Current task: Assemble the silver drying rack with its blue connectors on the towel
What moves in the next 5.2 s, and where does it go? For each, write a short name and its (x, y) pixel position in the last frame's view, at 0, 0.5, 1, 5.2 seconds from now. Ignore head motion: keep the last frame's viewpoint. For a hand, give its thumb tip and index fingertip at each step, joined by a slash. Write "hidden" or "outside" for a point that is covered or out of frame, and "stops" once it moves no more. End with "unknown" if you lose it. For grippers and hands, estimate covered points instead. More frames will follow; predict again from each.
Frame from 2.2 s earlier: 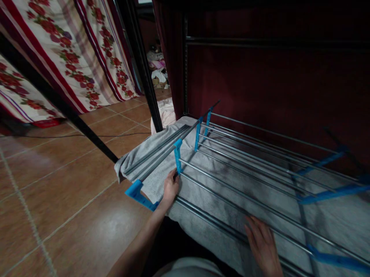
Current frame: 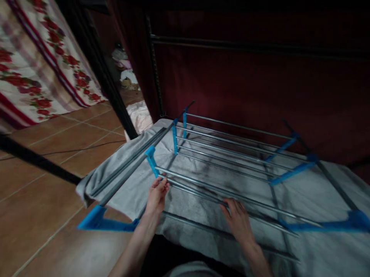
silver drying rack with blue connectors: (223, 169) (223, 169) (223, 169) (222, 161)
silver metal rod: (220, 202) (212, 197) (213, 196) (207, 193)
left hand: (167, 180)/(164, 179) (169, 179)/(164, 181) (200, 199)/(202, 191) (291, 224)/(291, 220)
right hand: (221, 207)/(221, 204) (219, 201)/(221, 200) (219, 200)/(221, 198) (303, 219)/(295, 218)

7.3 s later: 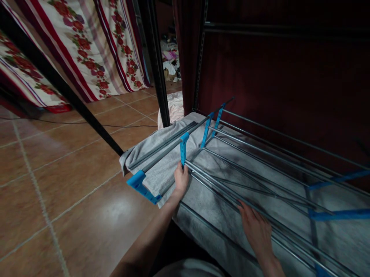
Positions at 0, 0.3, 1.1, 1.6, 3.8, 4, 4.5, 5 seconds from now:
silver drying rack with blue connectors: (246, 177) (246, 176) (247, 174) (247, 175) (241, 166) stops
silver metal rod: (234, 203) (234, 204) (235, 205) (233, 204) (222, 194) stops
left hand: (185, 166)/(187, 167) (185, 165)/(187, 167) (186, 165)/(187, 169) (185, 170)/(186, 164) (226, 197)/(224, 193) stops
right hand: (240, 211)/(240, 203) (241, 212)/(241, 204) (241, 210)/(241, 204) (239, 225)/(235, 211) (316, 272)/(319, 267) (318, 273)/(322, 267) (319, 274)/(323, 266) (317, 274)/(319, 268)

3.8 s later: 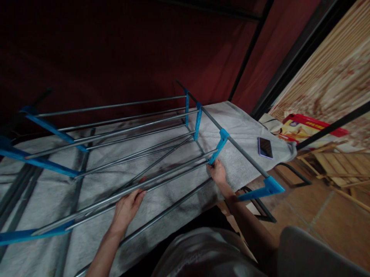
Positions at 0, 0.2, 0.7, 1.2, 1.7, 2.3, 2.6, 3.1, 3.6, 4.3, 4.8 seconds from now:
silver metal rod: (150, 189) (150, 189) (150, 189) (150, 190) (149, 190) (156, 191) (152, 186) (153, 190) (154, 189) (158, 190) (158, 190)
left hand: (144, 194)/(144, 192) (144, 194)/(142, 193) (143, 194)/(141, 194) (143, 194)/(143, 191) (138, 207)/(144, 195) (49, 256)/(39, 253) (41, 238)/(6, 240) (39, 231)/(31, 227) (39, 232)/(14, 229) (44, 255)/(14, 258) (146, 204)/(151, 187)
right hand: (210, 166)/(210, 162) (211, 166)/(211, 161) (211, 166)/(210, 161) (210, 167)/(210, 163) (209, 171)/(213, 163) (164, 191)/(154, 184) (153, 188)/(150, 183) (151, 187)/(147, 181) (153, 187)/(148, 181) (173, 195)/(162, 198) (187, 186)/(182, 183)

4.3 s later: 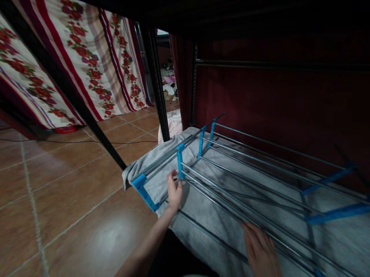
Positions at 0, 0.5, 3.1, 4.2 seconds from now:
silver drying rack with blue connectors: (243, 185) (243, 185) (248, 178) (246, 177)
silver metal rod: (231, 215) (231, 215) (229, 207) (228, 209)
left hand: (179, 179)/(177, 170) (223, 215)/(236, 208) outside outside
right hand: (253, 242)/(241, 230) (273, 255)/(265, 243) outside/(335, 273) outside/(332, 269)

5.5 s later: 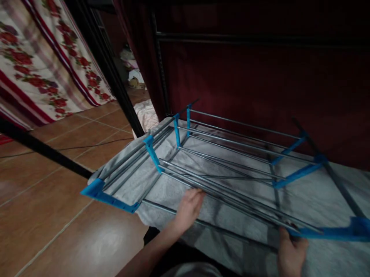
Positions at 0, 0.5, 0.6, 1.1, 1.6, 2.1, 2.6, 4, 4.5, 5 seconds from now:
silver drying rack with blue connectors: (223, 165) (221, 168) (222, 169) (223, 169) (218, 164) (219, 165) (223, 167) (212, 164) stops
silver metal rod: (217, 197) (216, 199) (216, 199) (216, 199) (209, 192) (211, 193) (212, 196) hidden hidden hidden
left hand: (201, 201)/(206, 196) (160, 169)/(159, 164) (160, 169)/(159, 165) (163, 174)/(160, 166) (187, 189)/(191, 183) (187, 190)/(190, 184) (162, 163)/(157, 154) (157, 158)/(159, 157) (162, 162)/(161, 158) (162, 161)/(161, 158)

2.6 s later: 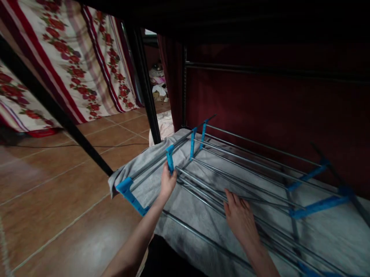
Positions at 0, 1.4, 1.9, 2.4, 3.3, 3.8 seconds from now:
silver drying rack with blue connectors: (236, 183) (225, 179) (225, 178) (225, 177) (225, 178) (227, 179)

